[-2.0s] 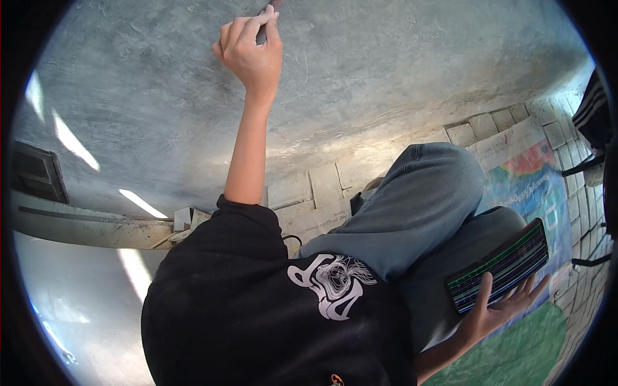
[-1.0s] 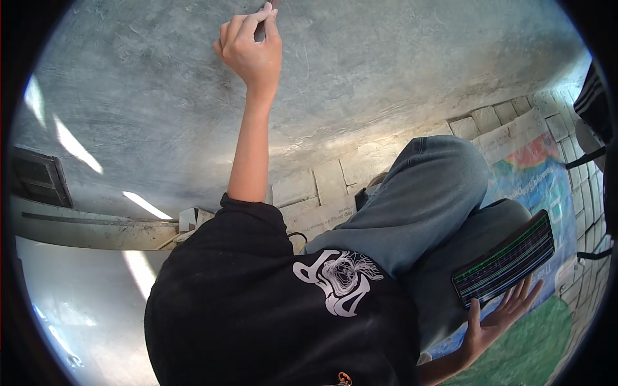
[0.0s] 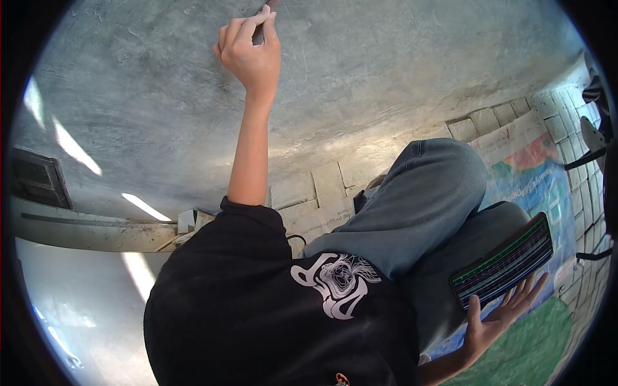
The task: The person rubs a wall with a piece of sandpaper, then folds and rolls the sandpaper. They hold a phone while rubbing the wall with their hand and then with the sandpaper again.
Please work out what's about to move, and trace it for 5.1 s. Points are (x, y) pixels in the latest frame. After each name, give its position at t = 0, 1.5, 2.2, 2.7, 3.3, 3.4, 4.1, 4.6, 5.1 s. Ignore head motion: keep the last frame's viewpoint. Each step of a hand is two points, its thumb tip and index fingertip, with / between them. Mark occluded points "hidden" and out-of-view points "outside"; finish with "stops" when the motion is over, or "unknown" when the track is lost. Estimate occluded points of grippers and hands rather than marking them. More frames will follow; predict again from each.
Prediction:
rolled brown sandpaper: (265, 20) (272, 9) (273, 9) (273, 10) (272, 9) (273, 9) (273, 8) (273, 9) (278, 22)
left hand: (272, 17)/(269, 13) outside outside outside outside outside outside outside (280, 20)/(282, 23)
right hand: (479, 290)/(544, 276) (488, 296)/(536, 272) (481, 292)/(535, 271) (483, 274)/(538, 268) (490, 297)/(540, 277) (495, 297)/(541, 278) (473, 290)/(543, 273) (486, 293)/(542, 274) (496, 277)/(544, 267)

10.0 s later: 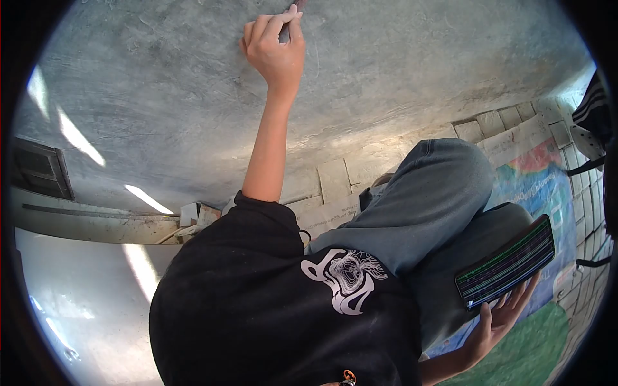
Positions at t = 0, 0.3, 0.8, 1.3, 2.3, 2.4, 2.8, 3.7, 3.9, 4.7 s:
right hand: (487, 301)/(536, 272) (488, 294)/(537, 272) (491, 291)/(537, 270) (492, 295)/(536, 273) (493, 287)/(538, 271) (491, 289)/(538, 271) (488, 289)/(535, 271) (476, 296)/(533, 276) (479, 296)/(531, 274) (494, 278)/(537, 269)

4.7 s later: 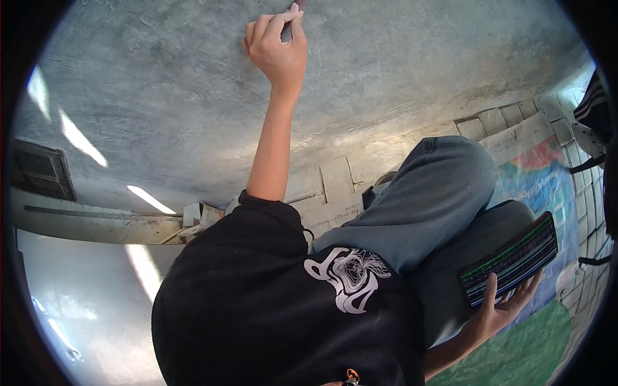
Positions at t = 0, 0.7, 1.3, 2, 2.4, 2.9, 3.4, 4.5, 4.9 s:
rolled brown sandpaper: (294, 17) (294, 16) (286, 12) (277, 6) hidden hidden hidden hidden hidden
left hand: (298, 15)/(298, 14) (298, 14)/(297, 12) outside outside outside outside outside stops
right hand: (497, 276)/(540, 267) (506, 303)/(543, 281) (413, 326)/(453, 263) (422, 265)/(413, 215) (416, 255)/(401, 214) (418, 251)/(391, 222) (419, 245)/(385, 225) (405, 253)/(394, 261) (397, 267)/(388, 273)

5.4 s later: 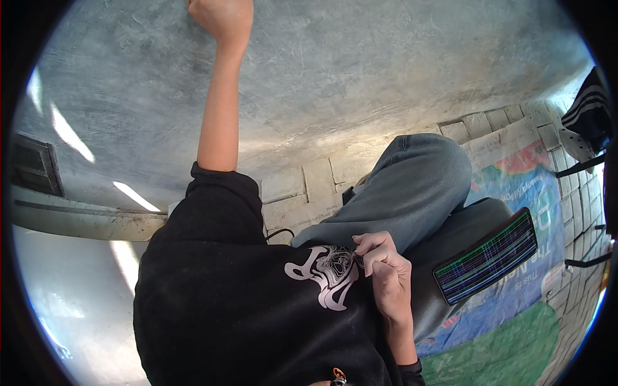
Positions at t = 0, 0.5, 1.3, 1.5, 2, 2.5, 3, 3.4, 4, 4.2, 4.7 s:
rolled brown sandpaper: hidden hidden hidden hidden hidden hidden hidden hidden hidden outside (312, 36)
left hand: outside outside outside outside outside outside outside outside outside outside (324, 41)/(315, 19)

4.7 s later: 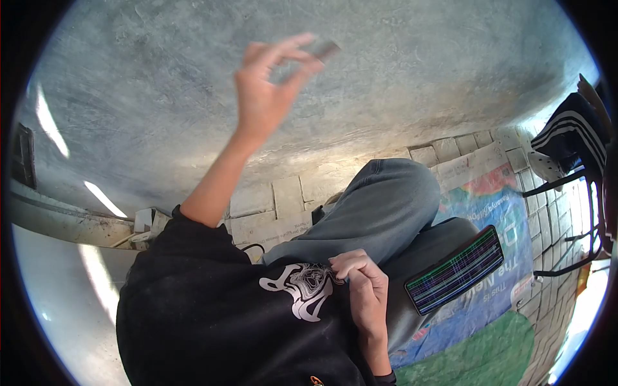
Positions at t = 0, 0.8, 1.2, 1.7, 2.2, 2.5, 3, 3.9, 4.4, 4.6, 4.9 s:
rolled brown sandpaper: (309, 61) (382, 229) (384, 231) (384, 227) (384, 242) (376, 250) (377, 265) (371, 279) (357, 279) (358, 273) (355, 272)
left hand: (319, 67)/(314, 44) (388, 220)/(399, 215) (390, 232)/(403, 216) (387, 233)/(400, 215) (385, 249)/(401, 229) (368, 259)/(389, 239) (360, 276)/(380, 260) (349, 288)/(378, 278) (338, 285)/(357, 275) (336, 281)/(355, 272) (338, 276)/(363, 271)
right hand: (348, 273)/(338, 274) (359, 253)/(361, 253) (361, 253)/(364, 252) (358, 252)/(360, 246) (347, 259)/(344, 254) (340, 263)/(345, 251) (346, 265)/(363, 252) (345, 273)/(361, 276) (339, 278)/(354, 274) stops

